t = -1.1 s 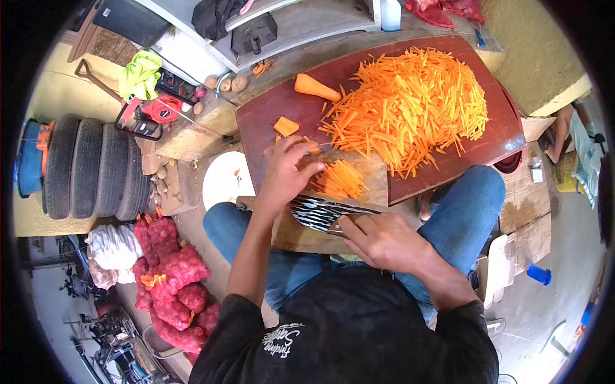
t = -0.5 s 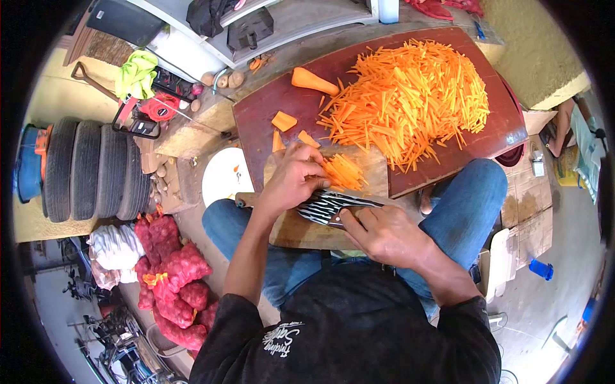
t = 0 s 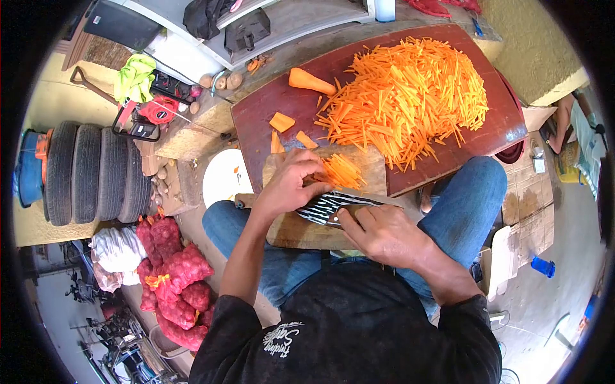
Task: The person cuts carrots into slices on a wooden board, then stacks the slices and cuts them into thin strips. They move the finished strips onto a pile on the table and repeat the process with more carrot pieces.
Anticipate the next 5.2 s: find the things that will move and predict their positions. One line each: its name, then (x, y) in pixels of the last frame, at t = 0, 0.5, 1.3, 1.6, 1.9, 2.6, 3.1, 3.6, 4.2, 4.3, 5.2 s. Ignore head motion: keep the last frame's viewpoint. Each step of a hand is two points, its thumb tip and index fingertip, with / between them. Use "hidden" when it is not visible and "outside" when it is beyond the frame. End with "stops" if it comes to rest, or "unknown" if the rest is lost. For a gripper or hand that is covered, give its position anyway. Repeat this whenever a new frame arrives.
kitchen knife with striped blade: (336, 209) (337, 214) (328, 215) (367, 177) (363, 175) (347, 200) (339, 219) (332, 215) (328, 206) (326, 205) (330, 216)
small narrow carrot slice: (307, 140) (307, 140) (307, 140) (306, 140) (307, 141) (280, 146) (304, 205) (298, 206) (303, 205) stops
left hand: (327, 187)/(321, 180) (336, 192)/(332, 184) (301, 157)/(297, 142) (304, 144)/(300, 131) (305, 142)/(303, 130) (282, 154)/(275, 158) (305, 222)/(304, 211) (306, 218)/(304, 209) (310, 217)/(308, 206) stops
right hand: (358, 232)/(346, 212) (358, 236)/(345, 216) (353, 239)/(349, 219) (377, 199)/(372, 176) (376, 193)/(371, 174) (370, 234)/(368, 196) (353, 244)/(350, 213) (347, 241)/(344, 213) (346, 229)/(340, 201) (344, 227)/(338, 200) (348, 240)/(343, 212)

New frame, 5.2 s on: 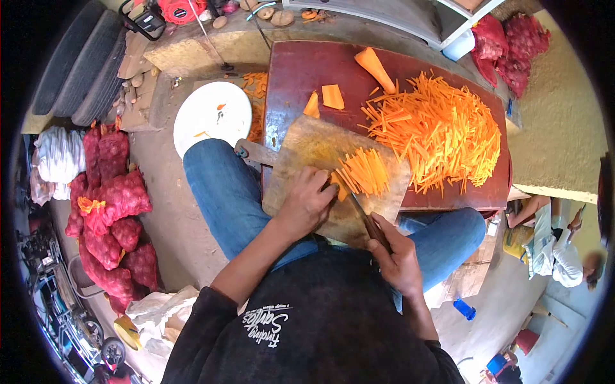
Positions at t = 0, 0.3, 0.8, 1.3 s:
kitchen knife with striped blade: (360, 211) (357, 217) (352, 204) (349, 200)
right hand: (370, 240)/(375, 212) (365, 250)/(371, 218) (361, 238)/(366, 206) (359, 235)/(361, 206)

